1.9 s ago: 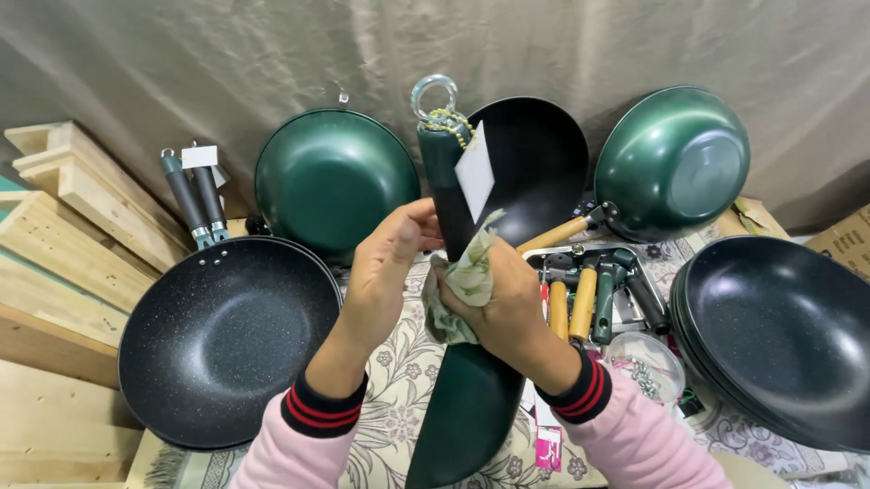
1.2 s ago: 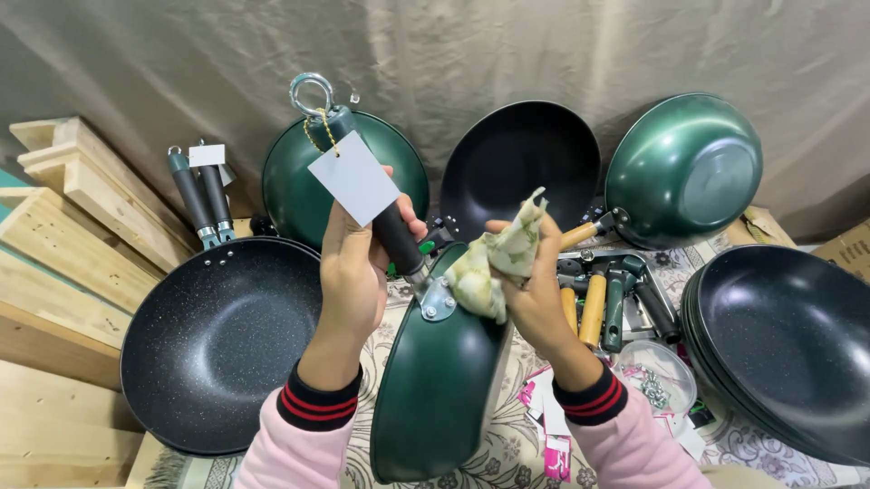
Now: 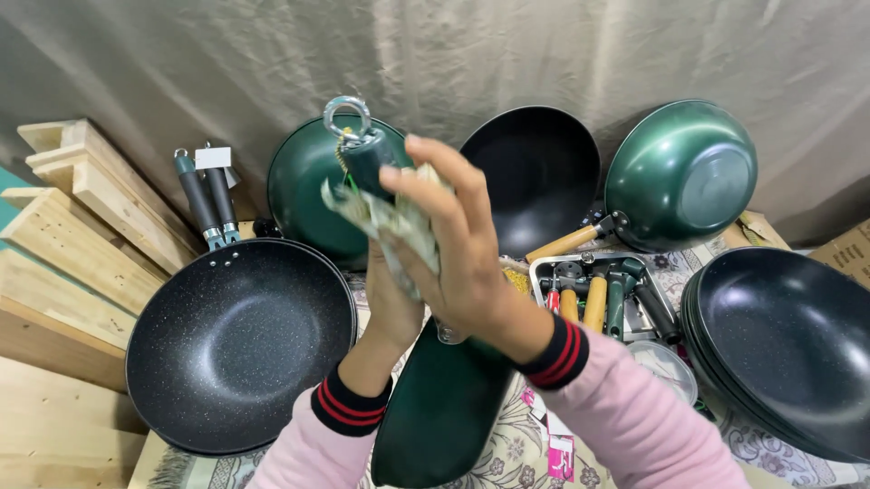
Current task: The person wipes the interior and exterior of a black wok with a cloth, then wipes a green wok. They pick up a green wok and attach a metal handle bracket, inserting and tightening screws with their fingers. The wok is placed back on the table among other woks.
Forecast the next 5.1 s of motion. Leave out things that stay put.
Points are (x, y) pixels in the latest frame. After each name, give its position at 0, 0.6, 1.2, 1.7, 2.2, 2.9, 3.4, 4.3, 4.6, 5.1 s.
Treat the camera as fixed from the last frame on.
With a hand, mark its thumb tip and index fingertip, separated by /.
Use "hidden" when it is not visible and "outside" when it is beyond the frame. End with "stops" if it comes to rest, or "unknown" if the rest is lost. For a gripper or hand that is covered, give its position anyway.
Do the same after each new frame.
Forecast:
green wok with black handle and tag: (442, 380) (440, 381) (458, 382) (464, 387) (429, 371) (437, 354) (443, 344) (447, 330) (458, 314) (449, 322)
pale green cloth: (401, 224) (388, 219) (446, 295) (485, 313) (479, 290) (525, 289) (524, 268) (475, 290) (532, 264) (463, 314)
left hand: (351, 219)/(418, 207) (355, 220)/(417, 201) (402, 253)/(447, 216) (496, 274)/(462, 223) (435, 232)/(421, 200) (419, 251)/(412, 211) (404, 227)/(410, 233) (406, 206)/(403, 210) (397, 203)/(393, 207) (418, 212)/(414, 217)
right hand: (391, 228)/(395, 176) (385, 227)/(399, 159) (434, 295)/(444, 232) (473, 304)/(479, 272) (473, 292)/(479, 272) (520, 276)/(516, 248) (509, 248)/(526, 272) (475, 273)/(474, 234) (544, 255)/(525, 268) (459, 293)/(458, 259)

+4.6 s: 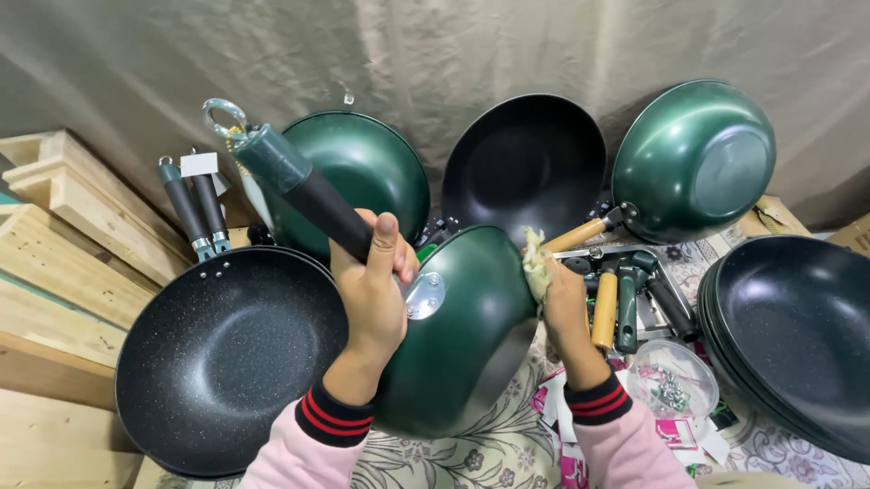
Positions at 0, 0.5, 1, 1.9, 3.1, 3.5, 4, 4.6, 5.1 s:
green wok with black handle and tag: (455, 333) (446, 342) (461, 339) (466, 333) (469, 315) (442, 330) (450, 342) stops
pale green cloth: (536, 268) (461, 333) (513, 268) (549, 256) (400, 411) (450, 371) (512, 251) (523, 256) (513, 317)
left hand: (385, 215)/(381, 219) (408, 224)/(404, 229) (405, 225)/(405, 228) (408, 228)/(415, 230) (406, 217)/(406, 220) (357, 206)/(354, 252) (373, 220)/(386, 260) (388, 225)/(389, 259) (381, 219)/(375, 252)
right hand: (549, 258)/(529, 272) (456, 310)/(453, 274) (507, 256)/(514, 228) (538, 243)/(540, 238) (407, 412)/(391, 392) (450, 415)/(445, 335) (508, 244)/(511, 238) (525, 252)/(519, 236) (510, 319)/(523, 282)

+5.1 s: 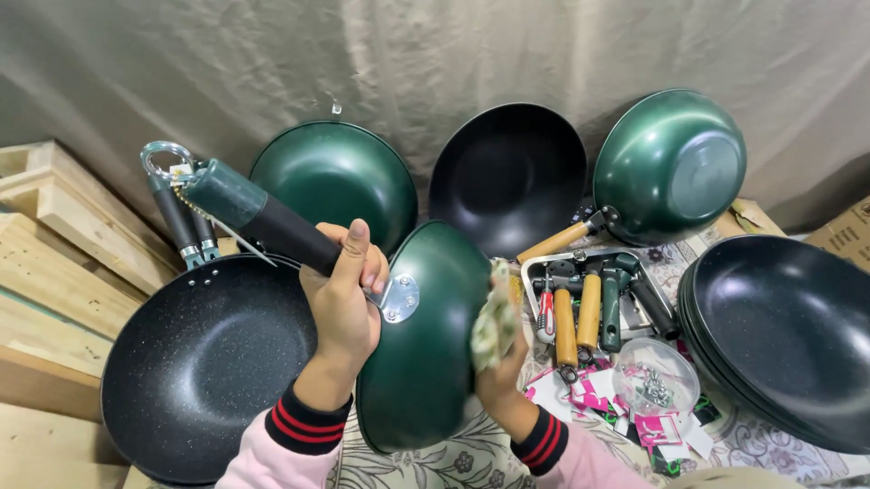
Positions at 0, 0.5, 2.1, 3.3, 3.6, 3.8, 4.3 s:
pale green cloth: (493, 319) (473, 262) (397, 432) (498, 340) (439, 398) (404, 417) (504, 258)
left hand: (359, 224)/(353, 257) (349, 232)/(344, 274) (353, 241)/(345, 259) (343, 244)/(344, 257) (334, 237)/(334, 273) (344, 243)/(338, 276) (357, 252)/(349, 282)
right hand: (490, 321)/(502, 285) (474, 260)/(477, 258) (430, 484)/(382, 420) (489, 325)/(483, 320) (435, 413)/(450, 357) (421, 467)/(391, 406) (501, 246)/(486, 248)

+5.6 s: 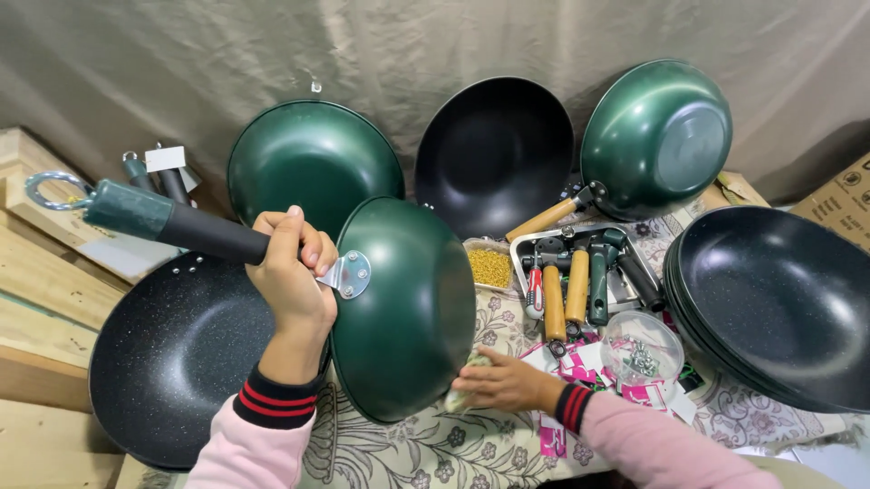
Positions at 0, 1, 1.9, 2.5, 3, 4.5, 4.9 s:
green wok with black handle and tag: (404, 310) (427, 324) (421, 328) (441, 301) (437, 281) (162, 297) (189, 335)
pale green cloth: (466, 382) (500, 332) stops
left hand: (297, 213)/(293, 245) (368, 209)/(370, 243) (386, 207)/(379, 243) (427, 288)/(423, 241) (354, 235)/(364, 224) (37, 292)/(27, 301) (86, 318)/(61, 347)
right hand: (469, 398)/(450, 405) (504, 316)/(497, 307) (407, 273)/(417, 265) (489, 328)/(459, 273) (521, 285)/(493, 242) (304, 284)/(301, 247) (302, 292)/(288, 267)

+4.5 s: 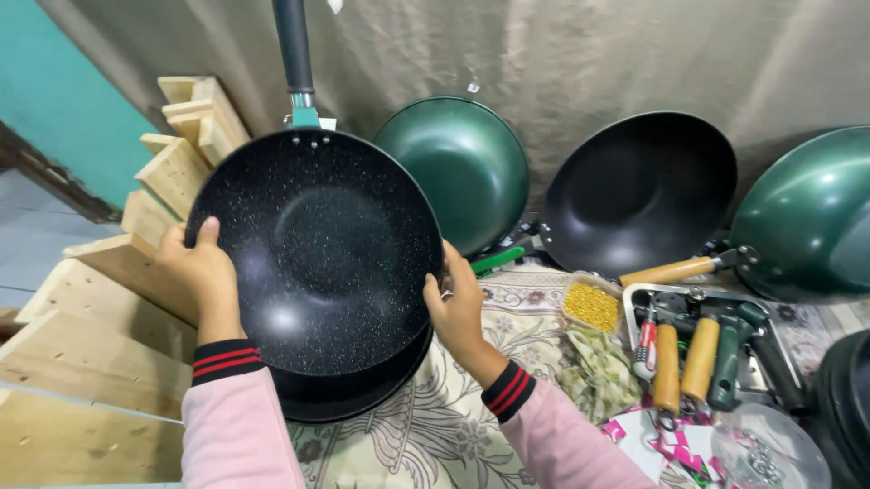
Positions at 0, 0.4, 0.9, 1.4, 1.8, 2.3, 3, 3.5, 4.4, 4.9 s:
green wok with black handle and tag: (315, 253) (318, 290) (324, 304) (325, 305) (331, 309) (334, 317) (380, 320) stops
left hand: (214, 220)/(205, 225) (237, 250)/(213, 270) (251, 258)/(221, 273) (244, 257)/(219, 277) (247, 252)/(220, 276) (282, 252)/(252, 265) (608, 324)/(595, 312) (858, 418)/(835, 414) outside/(864, 459) outside
right hand: (434, 273)/(441, 238) (421, 279)/(418, 253) (424, 293)/(422, 269) (423, 288)/(420, 262) (427, 291)/(423, 265) (421, 317)/(433, 279) (681, 349)/(671, 330) outside outside outside

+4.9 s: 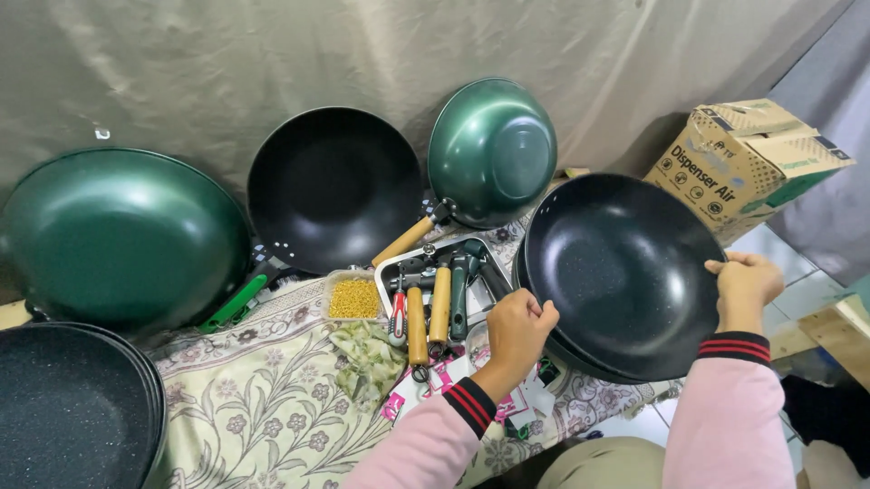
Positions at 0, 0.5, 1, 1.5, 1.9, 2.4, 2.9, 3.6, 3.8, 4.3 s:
black speckled wok without handle: (625, 276) (453, 245) (282, 382) (291, 414) (293, 412) (291, 412) (288, 430) (286, 434) stops
left hand: (545, 306)/(531, 323) (334, 299)/(308, 297) (153, 359)/(132, 354) (190, 365)/(190, 348) (195, 350)/(200, 342) (247, 348)/(221, 322) (268, 349)/(253, 314) (304, 324)/(293, 306) (356, 293)/(357, 277) (408, 288)/(402, 258)
right hand: (714, 273)/(725, 256) (575, 222)/(589, 228) (411, 368)/(421, 373) (385, 445)/(405, 470) (391, 367)/(399, 365) (388, 345)/(379, 319) (387, 351)/(394, 353) (406, 313)/(411, 313) (418, 266)/(417, 261) (424, 264)/(418, 255)

